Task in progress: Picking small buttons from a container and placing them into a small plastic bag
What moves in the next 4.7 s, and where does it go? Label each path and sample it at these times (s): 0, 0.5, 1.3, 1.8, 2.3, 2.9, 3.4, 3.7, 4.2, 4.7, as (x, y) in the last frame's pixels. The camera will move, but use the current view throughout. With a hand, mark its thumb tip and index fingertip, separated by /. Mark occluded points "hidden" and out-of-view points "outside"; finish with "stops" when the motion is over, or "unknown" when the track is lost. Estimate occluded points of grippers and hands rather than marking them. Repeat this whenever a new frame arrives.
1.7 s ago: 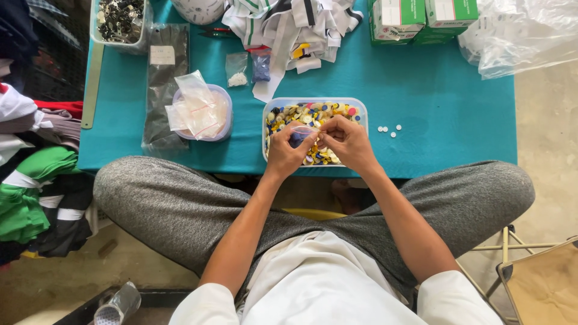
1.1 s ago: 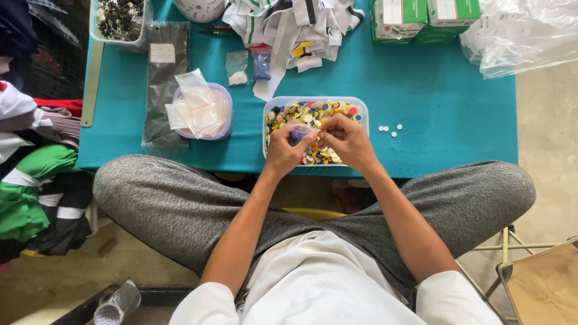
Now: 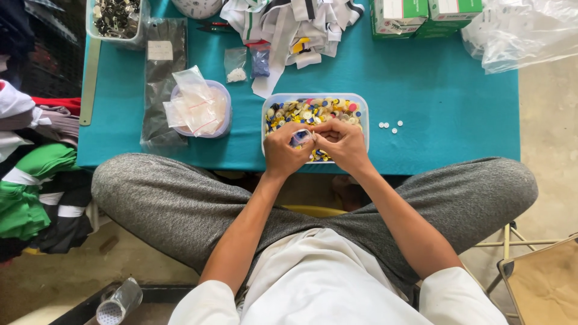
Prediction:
small clear plastic bag of blue buttons: (301, 137) (297, 132) (302, 134) (298, 132) (294, 132) (302, 123) (302, 123) (300, 129) (310, 135) (320, 131)
small white button: hidden hidden (318, 132) (386, 126) (383, 133) stops
left hand: (312, 135)/(312, 131) (308, 129)/(312, 127) (313, 133)/(314, 131) (317, 129)/(309, 127) (313, 126)/(300, 126) (317, 130)/(303, 115) (315, 126)/(311, 120) (317, 127)/(309, 114) (326, 135)/(323, 121) (301, 119)/(302, 118)
right hand: (312, 134)/(313, 123) (332, 124)/(325, 117) (321, 132)/(320, 124) (388, 126)/(387, 124) (389, 126)/(391, 126) (344, 144)/(343, 141) (340, 146)/(340, 139) (337, 131)/(333, 122) (324, 132)/(322, 121) (332, 128)/(333, 123)

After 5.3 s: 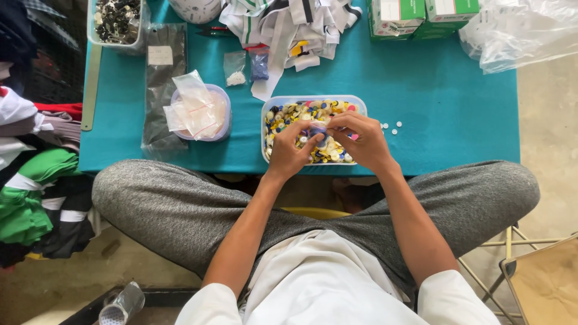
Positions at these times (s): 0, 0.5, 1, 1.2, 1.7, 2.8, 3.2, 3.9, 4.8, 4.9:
small clear plastic bag of blue buttons: (317, 133) (314, 131) (303, 124) (302, 124) (308, 134) (289, 119) (289, 120) (305, 130) (306, 122) (301, 121)
left hand: (325, 136)/(317, 125) (317, 129)/(311, 124) (305, 120)/(305, 117) (311, 126)/(306, 120) (328, 134)/(319, 125) (300, 117)/(290, 104) (297, 114)/(294, 116) (322, 131)/(315, 125) (320, 132)/(305, 110) (315, 127)/(307, 110)
right hand: (329, 131)/(326, 125) (350, 106)/(352, 126) (344, 129)/(340, 120) (341, 129)/(342, 127) (326, 126)/(326, 119) (327, 145)/(323, 136) (316, 138)/(305, 130) (335, 126)/(331, 121) (339, 116)/(337, 109) (337, 117)/(334, 112)

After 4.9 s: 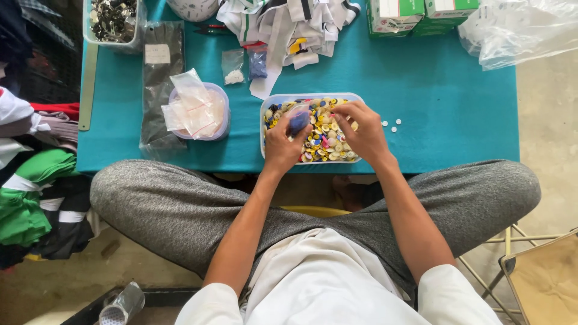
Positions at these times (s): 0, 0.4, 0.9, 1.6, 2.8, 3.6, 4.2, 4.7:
small clear plastic bag of blue buttons: (298, 120) (289, 119) (292, 122) (308, 133) (293, 119) (308, 134) (313, 132) (308, 129)
left hand: (312, 126)/(304, 109) (302, 120)/(296, 111) (306, 117)/(297, 111) (326, 135)/(318, 130) (305, 115)/(299, 114) (329, 137)/(318, 127) (329, 145)/(321, 127) (322, 137)/(316, 127)
right hand: (335, 115)/(332, 110) (326, 122)/(318, 110) (329, 131)/(325, 123) (322, 127)/(320, 119) (318, 140)/(317, 135) (323, 123)/(320, 120) (326, 124)/(321, 122) (319, 131)/(316, 126)

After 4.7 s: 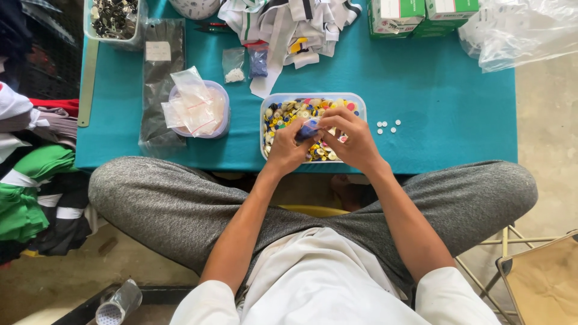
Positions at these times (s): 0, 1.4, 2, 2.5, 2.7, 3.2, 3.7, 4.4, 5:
small clear plastic bag of blue buttons: (309, 128) (311, 130) (312, 133) (311, 130) (309, 133) (311, 132) (309, 133) (291, 122) (294, 126)
left hand: (323, 137)/(317, 127) (324, 133)/(323, 132) (326, 145)/(323, 127) (320, 137)/(322, 121) (321, 141)/(319, 125) (323, 138)/(322, 132) (325, 142)/(323, 131) (309, 122)/(301, 117) (312, 124)/(300, 122)
right hand: (320, 130)/(317, 126) (323, 127)/(318, 125) (325, 125)/(317, 124) (323, 127)/(315, 123) (321, 129)/(315, 126) (323, 124)/(317, 122) (323, 127)/(316, 125) (327, 131)/(322, 124) (325, 138)/(326, 133)

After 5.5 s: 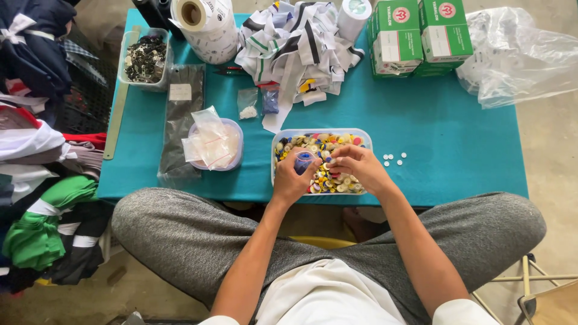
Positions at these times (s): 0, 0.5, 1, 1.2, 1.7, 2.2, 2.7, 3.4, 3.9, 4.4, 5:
small clear plastic bag of blue buttons: (303, 162) (307, 163) (312, 169) (312, 170) (301, 164) (306, 160) (300, 159) (307, 165) (313, 169) (315, 171) (305, 160)
left hand: (320, 160)/(311, 159) (325, 163)/(315, 159) (332, 169)/(323, 167) (334, 168)/(324, 169) (321, 161)/(315, 165) (326, 160)/(314, 161) (316, 156)/(308, 157) (324, 162)/(316, 162) (332, 170)/(322, 167) (332, 171)/(325, 170) (318, 157)/(314, 157)
right hand: (337, 160)/(332, 155) (331, 163)/(329, 152) (322, 163)/(321, 158) (323, 163)/(319, 160) (316, 180)/(313, 169) (336, 162)/(329, 153) (340, 158)/(334, 147) (337, 160)/(333, 153) (334, 156)/(328, 150) (330, 158)/(325, 152) (332, 163)/(327, 156)

